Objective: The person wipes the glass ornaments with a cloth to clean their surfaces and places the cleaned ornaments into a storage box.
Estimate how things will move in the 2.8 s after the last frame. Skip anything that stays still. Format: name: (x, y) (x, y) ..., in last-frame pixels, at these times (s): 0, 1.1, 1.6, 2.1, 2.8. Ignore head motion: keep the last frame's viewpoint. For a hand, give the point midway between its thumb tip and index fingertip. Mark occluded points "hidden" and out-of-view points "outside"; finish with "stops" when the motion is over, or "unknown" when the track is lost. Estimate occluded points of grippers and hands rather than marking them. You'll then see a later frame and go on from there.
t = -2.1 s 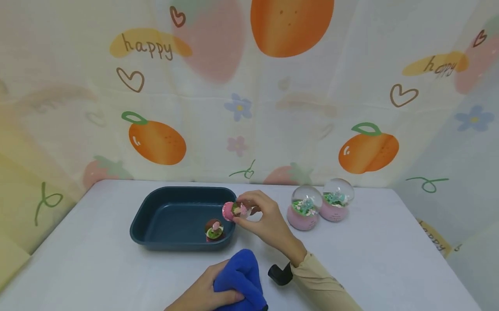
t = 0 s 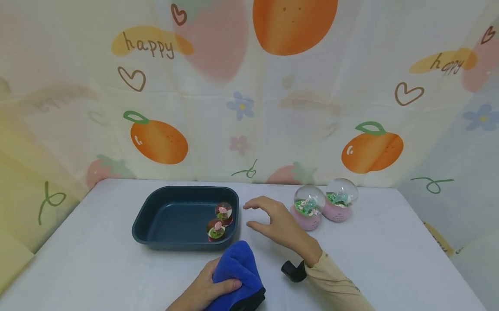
large snow globe with pale pink base: (308, 207) (308, 207) (308, 208) (305, 212) (299, 218)
right hand: (241, 215) (299, 205) (306, 201) (304, 207) (289, 219)

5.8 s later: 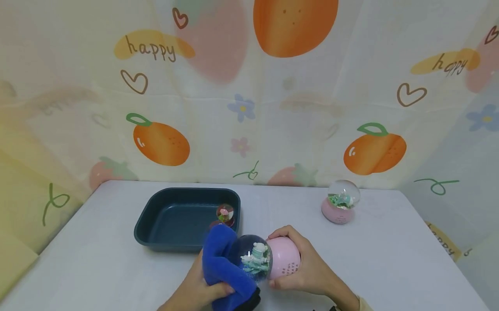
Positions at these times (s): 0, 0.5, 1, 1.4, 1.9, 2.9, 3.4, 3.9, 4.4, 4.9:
blue cleaning cloth: (225, 269) (218, 268) (228, 275) (218, 270) (222, 272) (230, 278) (222, 270) (230, 279) (221, 270) (231, 279)
large snow globe with pale pink base: (267, 257) (268, 266) (266, 266) (265, 273) (267, 264) (264, 259) (261, 266) (261, 266) (261, 267) (257, 270)
left hand: (228, 253) (222, 259) (232, 260) (220, 256) (230, 261) (235, 262) (222, 254) (236, 261) (223, 251) (236, 261)
right hand: (265, 257) (265, 264) (263, 265) (261, 268) (264, 262) (262, 261) (260, 263) (260, 264) (258, 264) (257, 269)

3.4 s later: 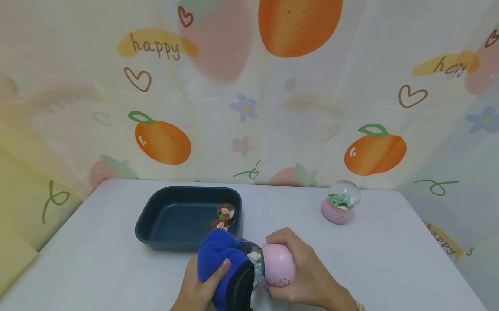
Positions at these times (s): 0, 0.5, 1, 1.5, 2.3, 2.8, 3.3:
blue cleaning cloth: (224, 269) (232, 277) (222, 268) (233, 277) (228, 271) (228, 273) (225, 274)
left hand: (224, 252) (238, 259) (225, 249) (238, 260) (231, 250) (228, 253) (233, 261)
right hand: (262, 262) (262, 262) (260, 262) (259, 267) (261, 266) (263, 267) (261, 272)

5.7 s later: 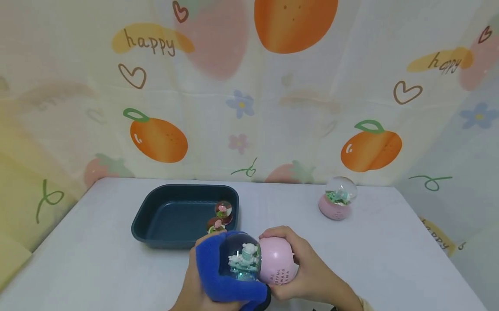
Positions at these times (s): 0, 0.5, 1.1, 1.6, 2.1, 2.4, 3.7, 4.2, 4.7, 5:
blue cleaning cloth: (221, 276) (224, 277) (228, 274) (228, 271) (224, 270) (219, 273) hidden (215, 265) (215, 267) (220, 266)
large snow globe with pale pink base: (259, 259) (254, 261) (253, 263) (252, 272) (256, 276) (258, 284) (260, 279) (261, 265) (261, 258) (264, 250)
left hand: (229, 260) (230, 257) (231, 254) (229, 253) (226, 246) (222, 252) unknown
right hand: (261, 261) (258, 265) (256, 269) (253, 277) (255, 283) (259, 288) (264, 275) (266, 265) (267, 259) (267, 253)

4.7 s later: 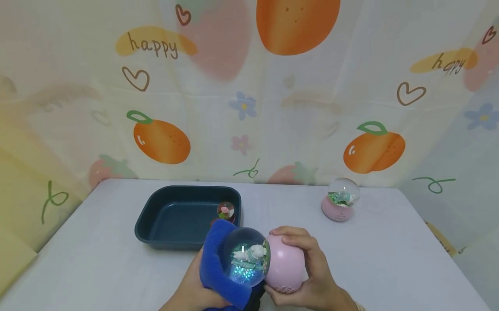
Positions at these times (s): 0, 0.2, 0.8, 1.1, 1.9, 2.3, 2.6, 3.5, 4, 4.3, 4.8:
blue cleaning cloth: (218, 268) (222, 267) (223, 270) (229, 271) (237, 275) (237, 276) (237, 276) (234, 274) (224, 267) (235, 276) (227, 271)
large snow globe with pale pink base: (264, 260) (266, 252) (270, 250) (268, 254) (271, 256) (270, 255) (270, 255) (274, 254) (266, 257) (263, 267) (266, 268)
left hand: (228, 259) (228, 255) (227, 255) (231, 254) (241, 262) (242, 263) (242, 263) (237, 259) (222, 245) (237, 255) (227, 245)
right hand: (269, 260) (269, 255) (275, 253) (271, 256) (269, 253) (265, 249) (264, 247) (262, 251) (258, 254) (250, 264) (250, 262)

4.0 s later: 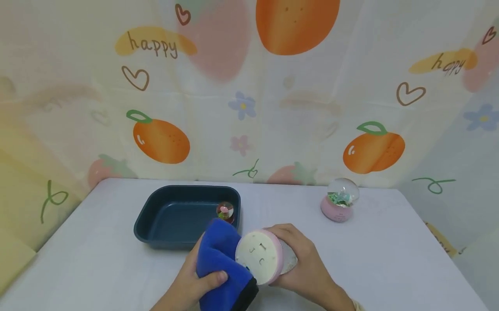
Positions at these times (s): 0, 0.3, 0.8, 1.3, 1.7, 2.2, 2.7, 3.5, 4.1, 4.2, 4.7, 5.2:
blue cleaning cloth: (223, 266) (233, 275) (225, 271) (226, 272) (220, 267) (233, 275) (230, 271) (228, 268) (225, 267) (221, 265) (231, 270) (222, 266)
large snow globe with pale pink base: (265, 257) (262, 267) (264, 268) (262, 272) (262, 269) (260, 273) (260, 274) (264, 258) (268, 255) (269, 253) (263, 259) (264, 267)
left hand: (221, 245) (236, 255) (226, 245) (228, 248) (220, 240) (239, 259) (229, 248) (228, 244) (222, 243) (218, 242) (227, 247) (223, 240)
right hand: (257, 254) (249, 263) (249, 262) (247, 264) (248, 262) (244, 270) (246, 269) (256, 254) (259, 249) (262, 247) (259, 253) (258, 260)

